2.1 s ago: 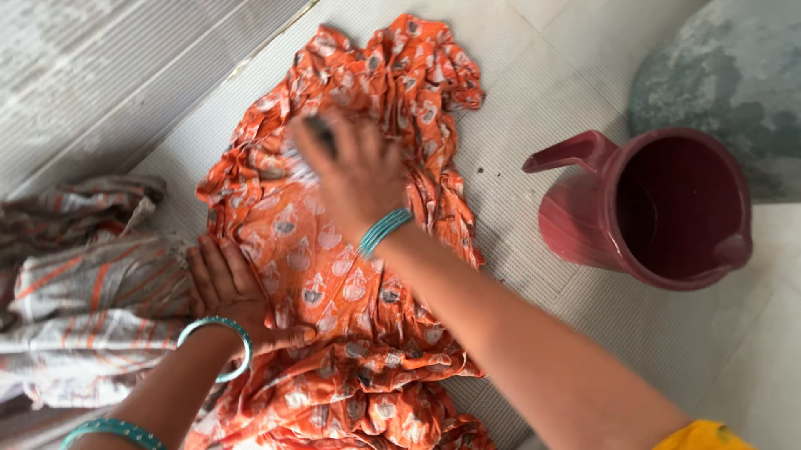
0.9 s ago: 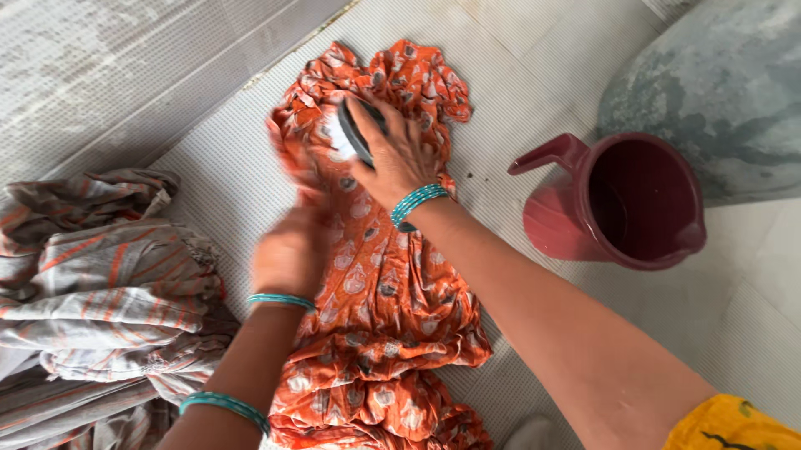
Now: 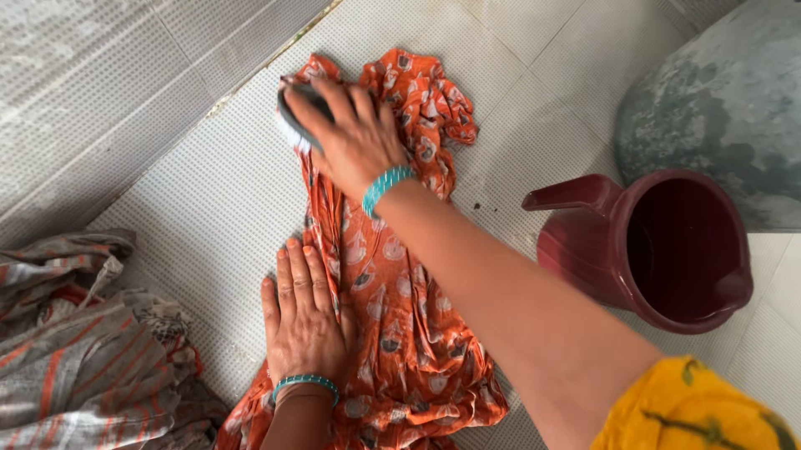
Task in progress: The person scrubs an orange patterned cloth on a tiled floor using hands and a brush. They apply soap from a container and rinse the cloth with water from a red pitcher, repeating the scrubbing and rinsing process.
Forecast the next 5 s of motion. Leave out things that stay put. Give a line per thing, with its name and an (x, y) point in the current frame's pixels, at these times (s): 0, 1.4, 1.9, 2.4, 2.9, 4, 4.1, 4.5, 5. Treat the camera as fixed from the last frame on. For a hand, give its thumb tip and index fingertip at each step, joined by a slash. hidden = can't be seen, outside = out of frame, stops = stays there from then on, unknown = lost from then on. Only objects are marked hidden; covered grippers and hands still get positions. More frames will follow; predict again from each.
orange patterned cloth: (382, 281) (377, 285) (361, 292) (365, 311) (361, 307) (346, 294) (340, 292) (332, 299) (340, 313)
dark scrub brush with white bristles: (302, 116) (312, 120) (366, 204) (378, 180) (304, 293) (359, 202) (359, 202) (357, 203) (342, 223)
left hand: (347, 296)/(305, 242) (341, 301)/(303, 244) (259, 280)/(268, 276) (297, 313)/(277, 261) (329, 354)/(313, 353) (170, 223)/(158, 228) (149, 219)/(137, 218) (123, 204)/(112, 182) (288, 312)/(260, 265)
right hand: (319, 156)/(290, 93) (323, 157)/(301, 99) (377, 242)/(356, 183) (378, 213)/(378, 150) (327, 314)/(281, 284) (357, 238)/(346, 182) (355, 238)/(345, 182) (355, 239)/(345, 184) (353, 264)/(328, 204)

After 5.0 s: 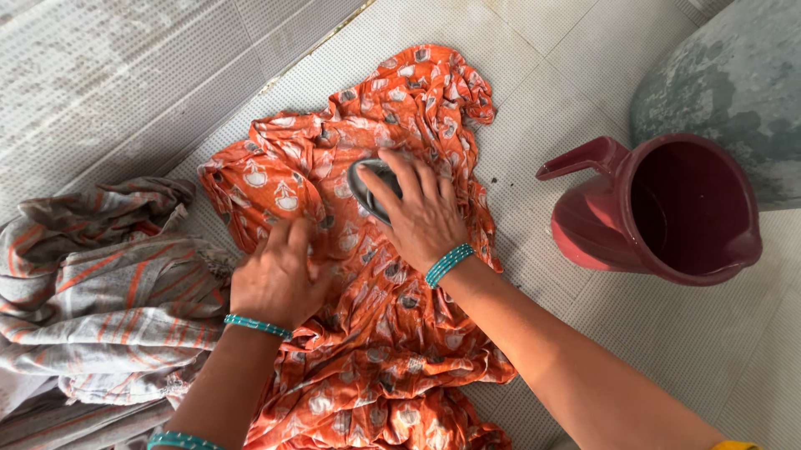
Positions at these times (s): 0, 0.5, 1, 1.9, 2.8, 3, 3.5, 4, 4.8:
dark scrub brush with white bristles: (374, 189) (374, 187) (357, 177) (319, 256) (318, 274) (343, 180) (323, 188) (313, 207) (320, 167)
left hand: (325, 264)/(302, 222) (230, 222)/(230, 200) (268, 261)/(265, 187) (328, 297)/(261, 243) (325, 311)/(262, 246) (329, 309)/(264, 243) (331, 310)/(263, 245) (329, 314)/(261, 247) (324, 315)/(257, 244)
right hand: (381, 228)/(363, 170) (371, 223)/(364, 168) (378, 205)/(338, 168) (335, 291)/(292, 250) (351, 293)/(293, 266) (375, 206)/(327, 166) (370, 207)/(307, 175) (346, 228)/(291, 198) (331, 208)/(303, 156)

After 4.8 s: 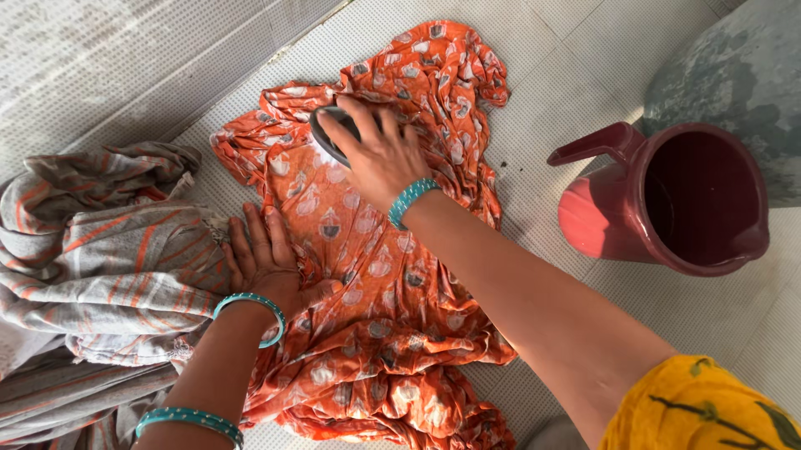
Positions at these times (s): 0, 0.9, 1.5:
dark scrub brush with white bristles: (335, 135) (316, 228) (312, 228)
right hand: (345, 178)/(319, 122) (339, 255)/(304, 211) (337, 259)/(299, 208)

